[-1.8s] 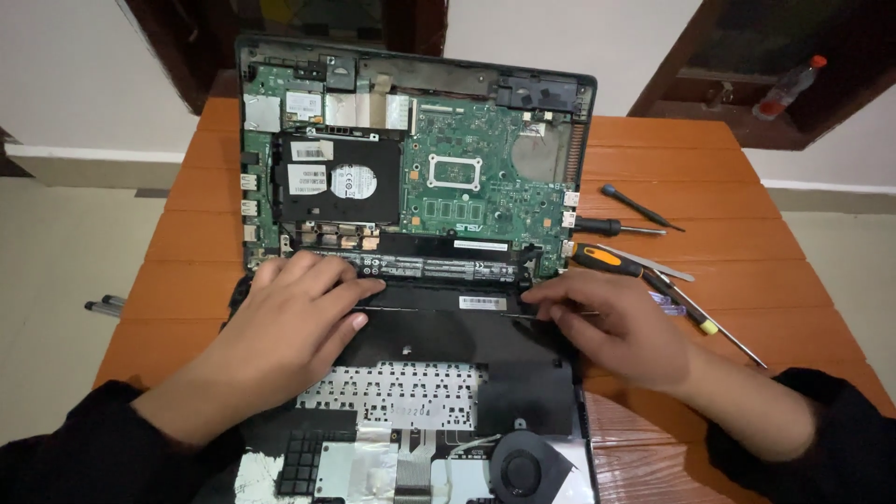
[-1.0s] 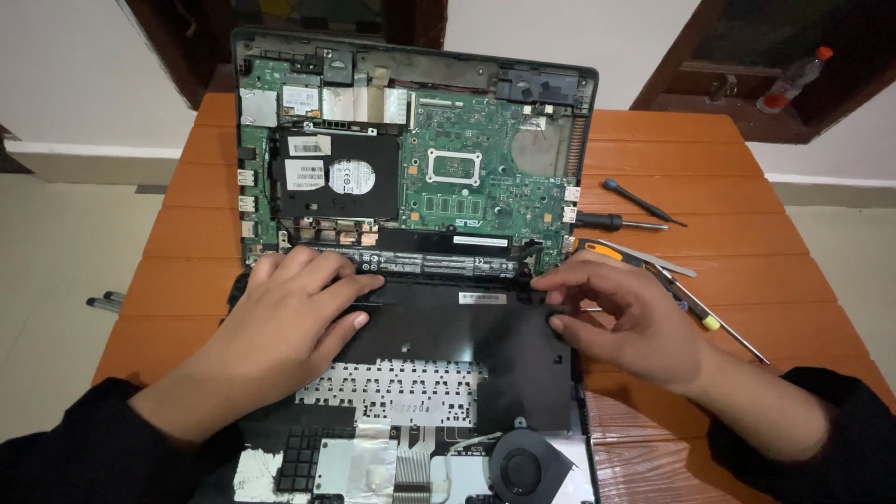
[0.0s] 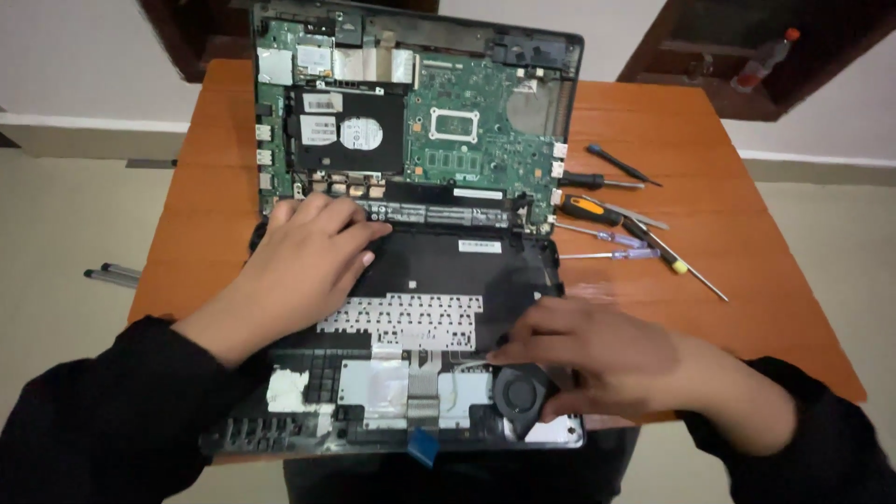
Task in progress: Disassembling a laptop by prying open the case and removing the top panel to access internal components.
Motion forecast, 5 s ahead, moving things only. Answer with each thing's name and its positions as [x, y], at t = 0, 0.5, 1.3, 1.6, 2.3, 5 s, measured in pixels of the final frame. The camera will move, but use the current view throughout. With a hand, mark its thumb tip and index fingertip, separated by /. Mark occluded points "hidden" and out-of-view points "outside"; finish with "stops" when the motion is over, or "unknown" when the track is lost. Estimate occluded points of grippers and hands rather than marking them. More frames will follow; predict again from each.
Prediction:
laptop cooling fan: [521, 395] [529, 350] [531, 373] [530, 390] [534, 385] hidden
left hand: [365, 258]/[384, 231] [367, 256]/[380, 238] [364, 258]/[384, 232] [369, 259]/[387, 232] [348, 213]/[370, 185] unknown
right hand: [538, 414]/[493, 362] [546, 361]/[523, 325] [570, 400]/[555, 393] [562, 440]/[553, 408] [590, 215]/[591, 201] [589, 223]/[583, 195]

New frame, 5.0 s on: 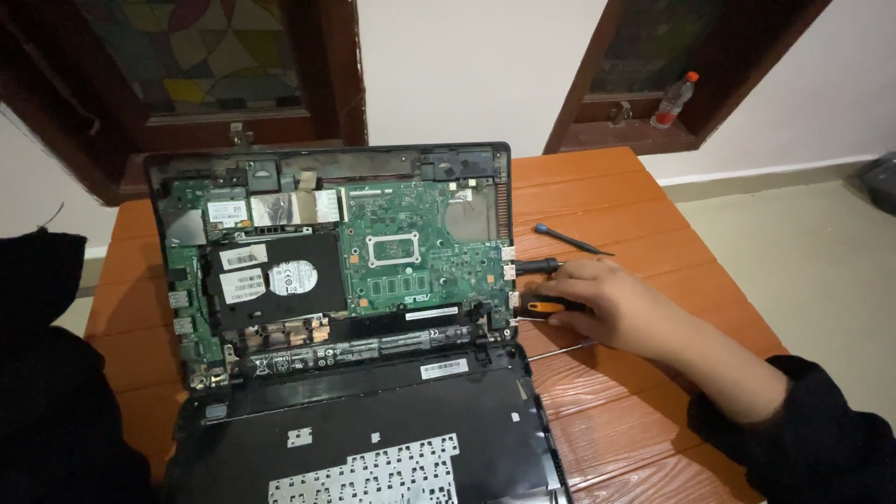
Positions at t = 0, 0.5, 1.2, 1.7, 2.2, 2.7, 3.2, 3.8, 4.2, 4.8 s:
large black-handled screwdriver: [540, 266] [540, 266] [532, 264] [530, 240] [610, 259] [490, 256] [519, 277] [510, 276] [484, 275] [495, 291]
opened ASUS laptop: [356, 356] [356, 356] [356, 356] [356, 356] [360, 357] [380, 370] [383, 382] stops
right hand: [548, 322]/[536, 292] [548, 324]/[535, 296] [527, 275]/[524, 257] [530, 251]/[511, 236] [634, 286]/[646, 251] [511, 289]/[510, 259] [542, 288]/[530, 259] [535, 282]/[510, 260] [488, 314]/[478, 295] [494, 340]/[493, 302]

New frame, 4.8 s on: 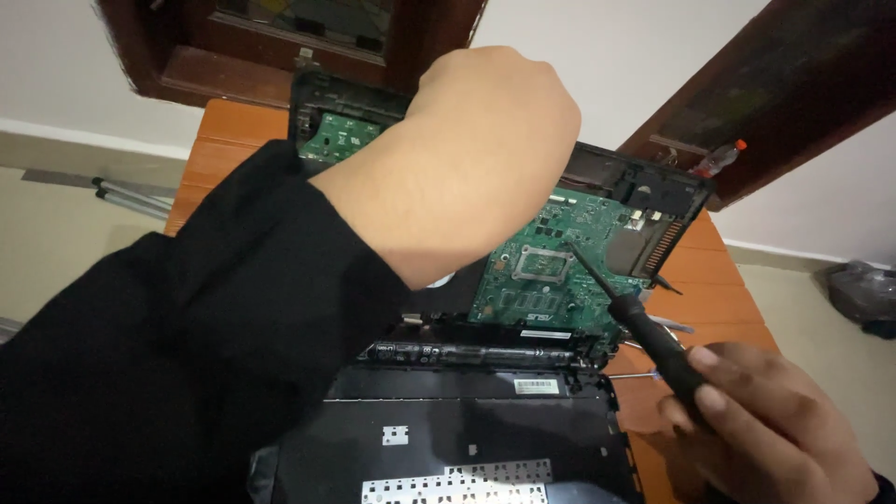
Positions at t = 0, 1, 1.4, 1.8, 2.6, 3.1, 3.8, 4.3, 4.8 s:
large black-handled screwdriver: [651, 336] [665, 322] [662, 317] [658, 343] [660, 338] [662, 338] [669, 325] [722, 309] [625, 269]
left hand: [457, 157]/[498, 192] [472, 185]/[510, 196] [469, 172]/[507, 197] [475, 162]/[508, 194] [473, 179]/[505, 202] [477, 183]/[508, 200] [473, 183]/[507, 198] [482, 179]/[511, 197] [481, 189]/[507, 200]
right hand: [667, 409]/[711, 391] [701, 362]/[695, 370] [704, 384]/[707, 377] [681, 416]/[695, 397] [697, 398]/[750, 395] [688, 408]/[694, 401] [725, 373]/[733, 391] [683, 288]/[677, 284] [582, 255]/[585, 241]

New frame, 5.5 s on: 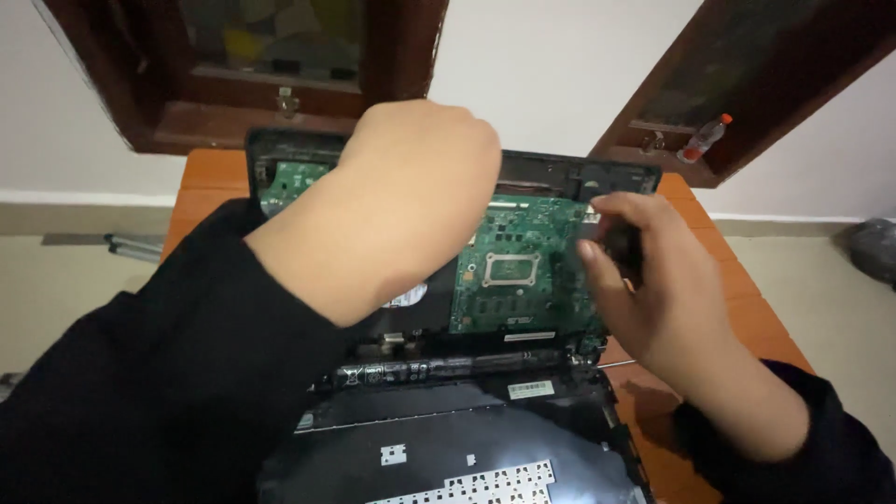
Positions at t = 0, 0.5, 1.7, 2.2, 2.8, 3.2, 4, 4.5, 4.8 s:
large black-handled screwdriver: [623, 252] [635, 411] [656, 399] [657, 399] [698, 326] [622, 270] [605, 274] [600, 285] [587, 299]
opened ASUS laptop: [442, 375] [445, 364] [445, 364] [445, 364] [445, 364] [438, 361] stops
left hand: [410, 186]/[439, 217] [461, 400]/[459, 409] [309, 452]/[316, 448] [96, 484]/[134, 462] [462, 92]/[472, 91] [441, 91]/[399, 114] [428, 122]/[417, 148] [429, 124]/[405, 156] [428, 130]/[385, 168]
right hand: [588, 254]/[591, 219] [515, 444]/[492, 419] [532, 441]/[501, 413] [542, 438]/[505, 409] [647, 340]/[677, 306] [635, 306]/[661, 284] [635, 313]/[644, 296] [626, 329]/[624, 280] [602, 351]/[620, 306]

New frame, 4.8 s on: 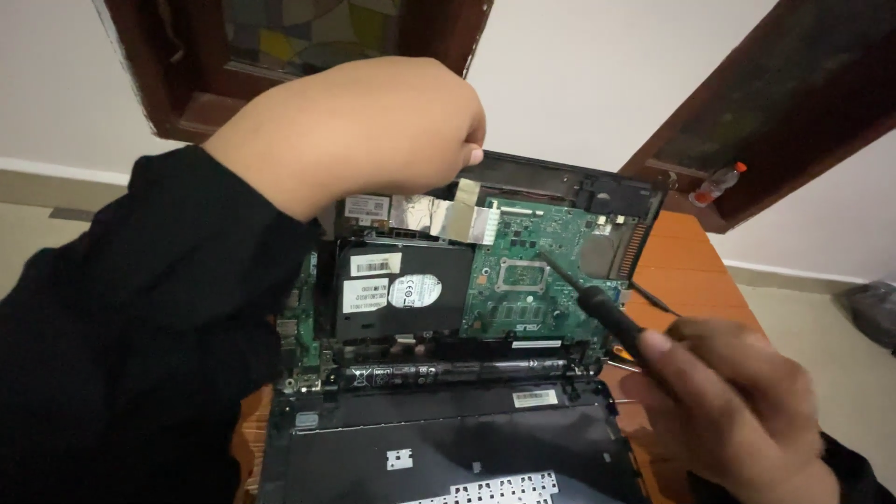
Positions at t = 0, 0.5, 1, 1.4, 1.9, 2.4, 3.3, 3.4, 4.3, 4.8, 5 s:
large black-handled screwdriver: [617, 323] [638, 313] [628, 310] [627, 308] [639, 311] [643, 297] [615, 327] [609, 330] [625, 309] stops
left hand: [468, 149]/[424, 183] [466, 153]/[436, 181] [463, 151]/[438, 180] [463, 150]/[423, 178] [456, 148]/[426, 179] [428, 145]/[424, 177] [419, 145]/[425, 175] [420, 146]/[425, 176] [419, 148]/[430, 176] [423, 149]/[435, 178] [411, 149]/[438, 172]
right hand: [631, 377]/[653, 332] [672, 340]/[687, 324] [670, 369]/[672, 355] [677, 366]/[647, 356] [691, 346]/[756, 331] [692, 372]/[697, 358] [682, 428]/[636, 374] [659, 475]/[624, 372] [707, 412]/[687, 381] [664, 357]/[673, 364] [665, 365]/[655, 364]

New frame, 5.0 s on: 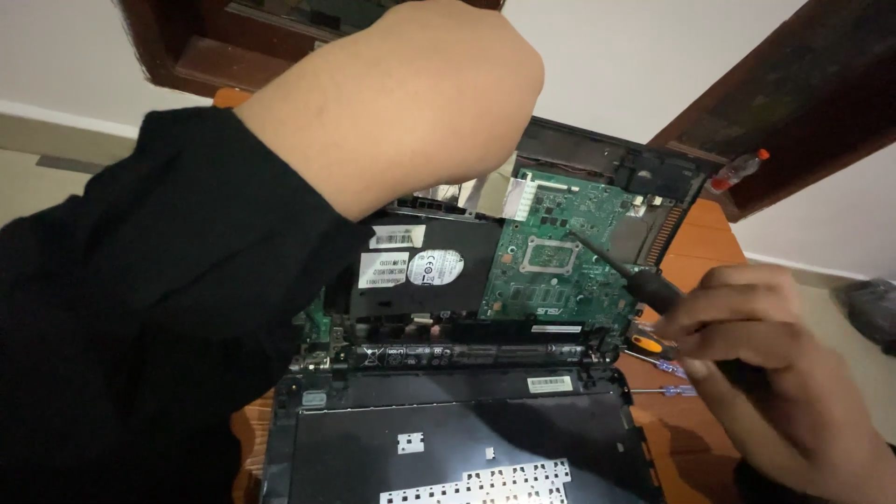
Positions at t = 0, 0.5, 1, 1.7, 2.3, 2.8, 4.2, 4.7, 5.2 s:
large black-handled screwdriver: [664, 300] [662, 307] [638, 294] [602, 266] [728, 298] [644, 285] stops
left hand: [433, 111]/[462, 138] [441, 107]/[459, 140] [451, 109]/[459, 151] [453, 112]/[463, 150] [489, 138]/[463, 158] [473, 122]/[440, 140] [517, 124]/[492, 131] [516, 462]/[544, 449] [471, 416]/[512, 397]
right hand: [698, 357]/[688, 356] [711, 380]/[726, 334] [596, 258]/[590, 246] [579, 238]/[583, 236] [713, 296]/[710, 287] [695, 324]/[693, 318] [585, 447]/[574, 413] [574, 444]/[564, 413] [593, 472]/[578, 447]

